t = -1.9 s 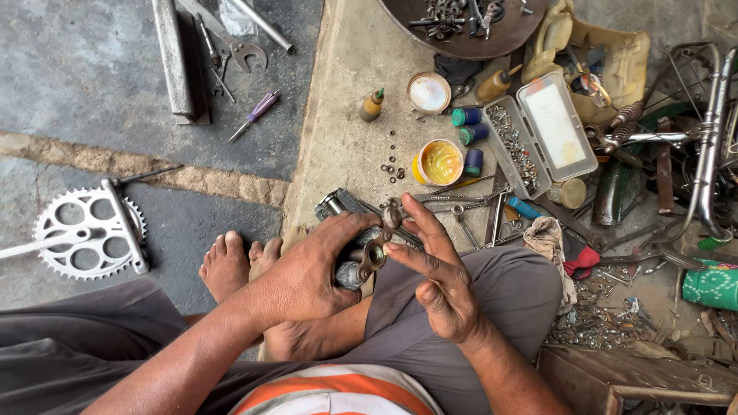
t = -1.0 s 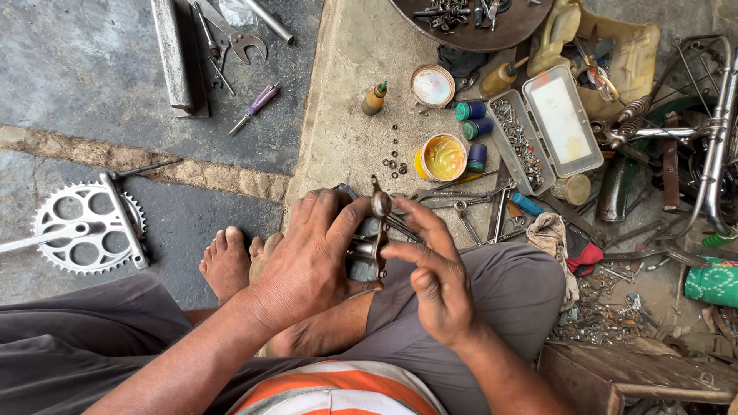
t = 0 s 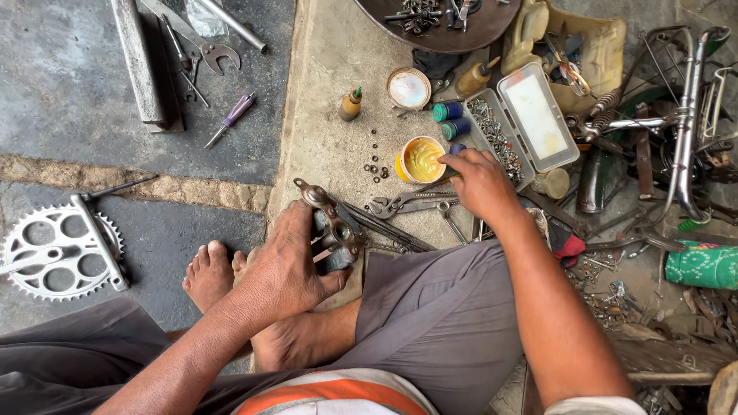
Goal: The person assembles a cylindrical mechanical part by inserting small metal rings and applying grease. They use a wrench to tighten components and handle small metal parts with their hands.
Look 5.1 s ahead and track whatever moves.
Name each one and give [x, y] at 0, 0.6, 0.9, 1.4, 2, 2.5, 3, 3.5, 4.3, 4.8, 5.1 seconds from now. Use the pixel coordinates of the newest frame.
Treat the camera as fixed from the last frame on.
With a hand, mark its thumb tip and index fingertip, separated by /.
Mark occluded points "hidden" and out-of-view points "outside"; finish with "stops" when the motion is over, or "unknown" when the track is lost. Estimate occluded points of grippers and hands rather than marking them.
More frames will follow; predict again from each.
black bicycle pedal with metal end plates: [331, 231] [329, 226] [327, 225] [325, 227] [324, 230] [313, 239] [341, 222] [355, 256] [352, 281] [342, 261] [337, 247]
left hand: [345, 276]/[319, 206] [333, 265]/[316, 188] [341, 261]/[326, 187] [342, 264]/[326, 191] [337, 248]/[329, 203] [353, 273]/[314, 199] [314, 212]/[358, 241] [350, 301]/[373, 221] [344, 313]/[371, 235] [357, 303]/[350, 219] [363, 284]/[332, 200]
right hand: [451, 180]/[440, 156] [449, 179]/[442, 166] [423, 233]/[404, 208] [373, 255]/[345, 241] [374, 262]/[351, 245] [391, 256]/[394, 203] [365, 241]/[420, 181] [360, 272]/[373, 202] [427, 326]/[378, 279] [409, 295]/[364, 263] [457, 275]/[371, 252]

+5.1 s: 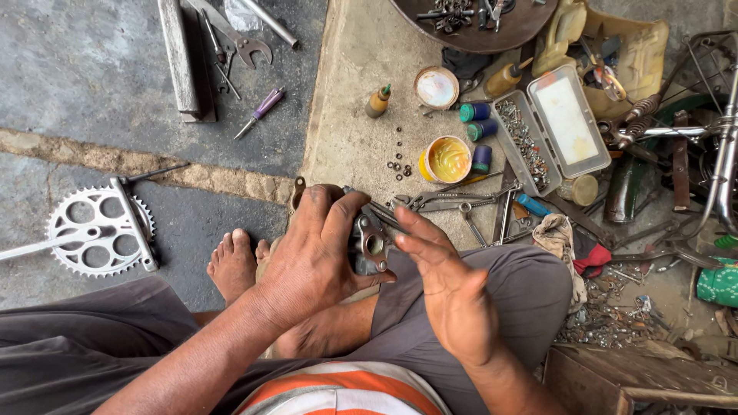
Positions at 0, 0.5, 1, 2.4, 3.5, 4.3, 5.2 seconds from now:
black bicycle pedal with metal end plates: [362, 240] [350, 221] [353, 220] [358, 237] [377, 272] [370, 269] [354, 229]
left hand: [385, 278]/[361, 193] [378, 266]/[336, 192] [370, 250]/[340, 195] [368, 257]/[365, 200] [390, 323]/[394, 216] [368, 304]/[386, 227] [372, 247]/[348, 202]
right hand: [485, 273]/[397, 246] [453, 197]/[462, 173] [462, 188]/[453, 170] [417, 283]/[385, 240] [401, 263]/[393, 206] [412, 274]/[394, 276] [393, 287]/[370, 256]

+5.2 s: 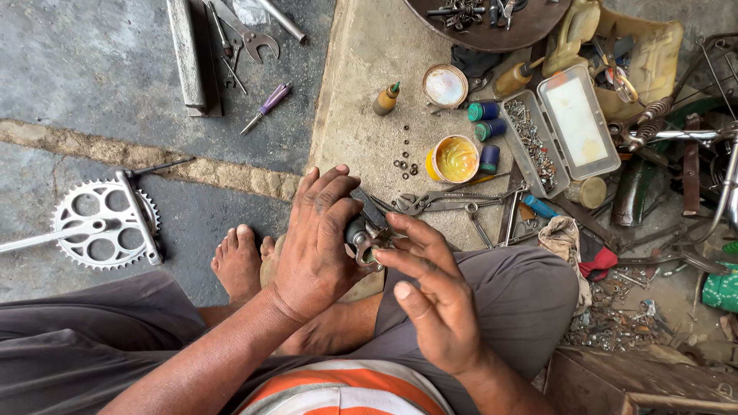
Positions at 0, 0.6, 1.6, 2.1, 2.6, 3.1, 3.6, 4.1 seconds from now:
black bicycle pedal with metal end plates: [363, 228] [358, 221] [353, 152] stops
black bicycle pedal with metal end plates: hidden hidden [365, 232] [384, 252] [377, 279] [365, 262] [365, 266] [370, 252]
left hand: [380, 247]/[358, 201] [380, 241]/[338, 178] [366, 233]/[395, 209] [390, 283]/[402, 203] [368, 306]/[398, 224] [361, 297]/[379, 220] [356, 296]/[378, 231] [368, 283]/[384, 210]
right hand: [402, 287]/[378, 256] [437, 244]/[431, 216] [444, 195]/[452, 166] [463, 294]/[418, 228] [432, 347]/[396, 268] [507, 174]/[504, 147] [487, 170]/[470, 159] [468, 180]/[463, 167]

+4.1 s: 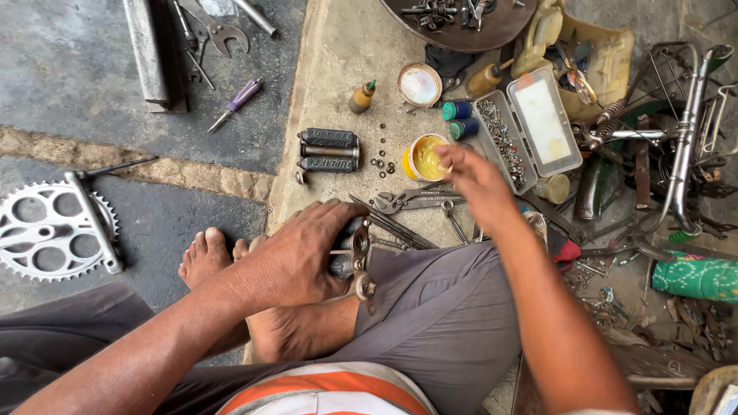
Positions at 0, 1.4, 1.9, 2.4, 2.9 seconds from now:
black bicycle pedal with metal end plates: [349, 251] [365, 254] [350, 245] [350, 248] [371, 235]
left hand: [348, 284]/[363, 209] [357, 266]/[362, 208] [363, 259]/[345, 208] [347, 244]/[349, 209] [370, 269]/[356, 184]
right hand: [444, 178]/[439, 165] [402, 274]/[380, 263] [383, 322]/[365, 244] [381, 295]/[365, 256] [371, 255]/[399, 189]

